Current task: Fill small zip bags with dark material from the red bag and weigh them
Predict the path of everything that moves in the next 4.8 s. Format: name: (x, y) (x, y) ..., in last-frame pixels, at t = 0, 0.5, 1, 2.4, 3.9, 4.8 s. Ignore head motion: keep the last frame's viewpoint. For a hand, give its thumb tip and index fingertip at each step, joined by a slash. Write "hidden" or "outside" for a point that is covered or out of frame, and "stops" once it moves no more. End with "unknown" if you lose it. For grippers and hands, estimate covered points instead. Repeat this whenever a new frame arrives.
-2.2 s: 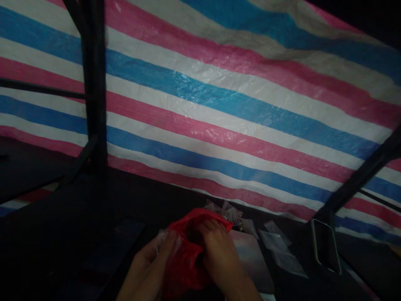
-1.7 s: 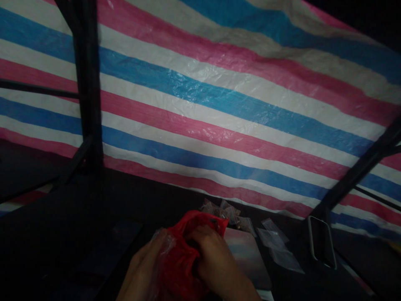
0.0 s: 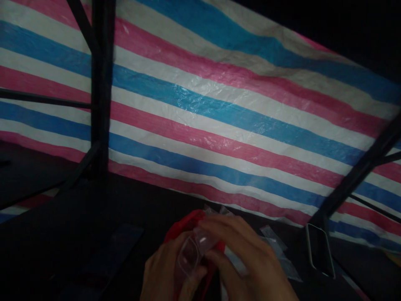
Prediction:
small clear zip bag: hidden hidden (162, 255) (171, 253) hidden (168, 258)
right hand: (215, 244)/(197, 226) (193, 267)/(181, 260) (207, 265)/(188, 251) (197, 252)/(192, 234) (208, 264)/(191, 259) (209, 251)/(203, 236)

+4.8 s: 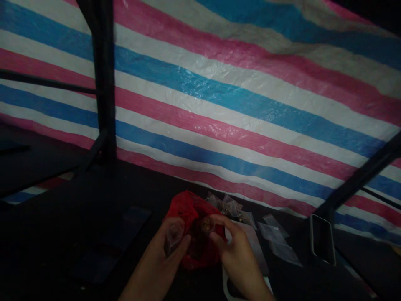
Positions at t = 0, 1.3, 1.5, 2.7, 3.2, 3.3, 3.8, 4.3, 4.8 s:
small clear zip bag: (174, 236) (161, 235) (156, 235) (174, 236) (172, 236) (170, 235) (161, 234) (218, 233) (239, 246)
small clear plastic scoop cup: (211, 226) hidden hidden (184, 228) (184, 226) (188, 219) (186, 233) hidden hidden
left hand: (188, 232)/(185, 226) (173, 234)/(169, 224) (170, 229)/(168, 223) (183, 231)/(183, 221) (183, 229)/(182, 222) (181, 227)/(179, 223) (169, 228)/(158, 212) (211, 247)/(200, 210) (205, 240)/(201, 215)
right hand: (212, 233)/(206, 219) (201, 229)/(190, 223) (198, 230)/(188, 223) (191, 236)/(167, 222) (190, 231)/(174, 217) (193, 228)/(180, 213) (191, 238)/(186, 225) (235, 230)/(233, 238) (260, 233)/(255, 237)

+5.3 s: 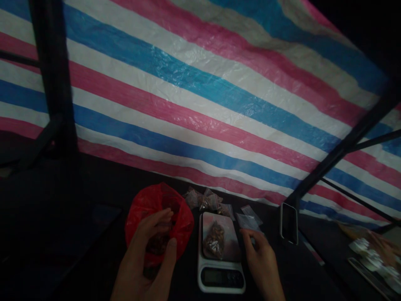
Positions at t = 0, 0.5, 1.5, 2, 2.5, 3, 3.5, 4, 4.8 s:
small clear zip bag: (216, 239) (216, 238) (183, 230) (179, 230) (180, 223) (219, 239) (219, 240) (219, 240) (196, 223)
right hand: (244, 230)/(238, 233) (231, 224)/(227, 229) (181, 205)/(173, 210) (175, 208)/(167, 213) (181, 208)/(177, 211) (230, 222)/(228, 227) (243, 235)/(239, 239) (233, 227)/(229, 235) (201, 202)/(201, 211)

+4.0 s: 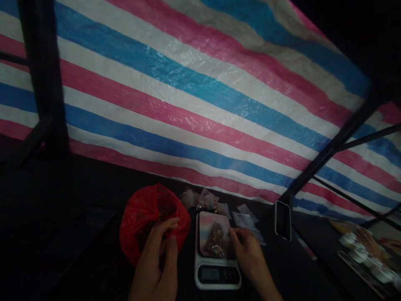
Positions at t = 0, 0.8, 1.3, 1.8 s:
small clear zip bag: (216, 238) (192, 222) (174, 223) (176, 220)
right hand: (229, 225)/(226, 233) (197, 202)/(198, 211) (174, 203)/(170, 212) (175, 205)/(170, 213)

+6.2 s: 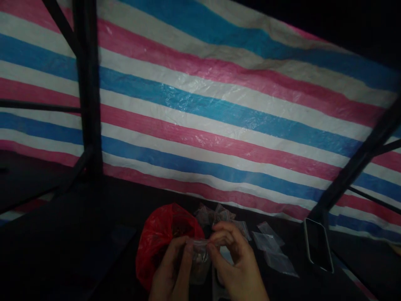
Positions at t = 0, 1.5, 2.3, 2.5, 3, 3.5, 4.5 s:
small clear zip bag: (200, 261) (214, 218) stops
right hand: (207, 241)/(211, 230) (220, 204)/(224, 202) (218, 207)/(223, 197) (218, 206)/(222, 199) (218, 206)/(221, 202) (216, 206)/(221, 199) (215, 207)/(220, 198)

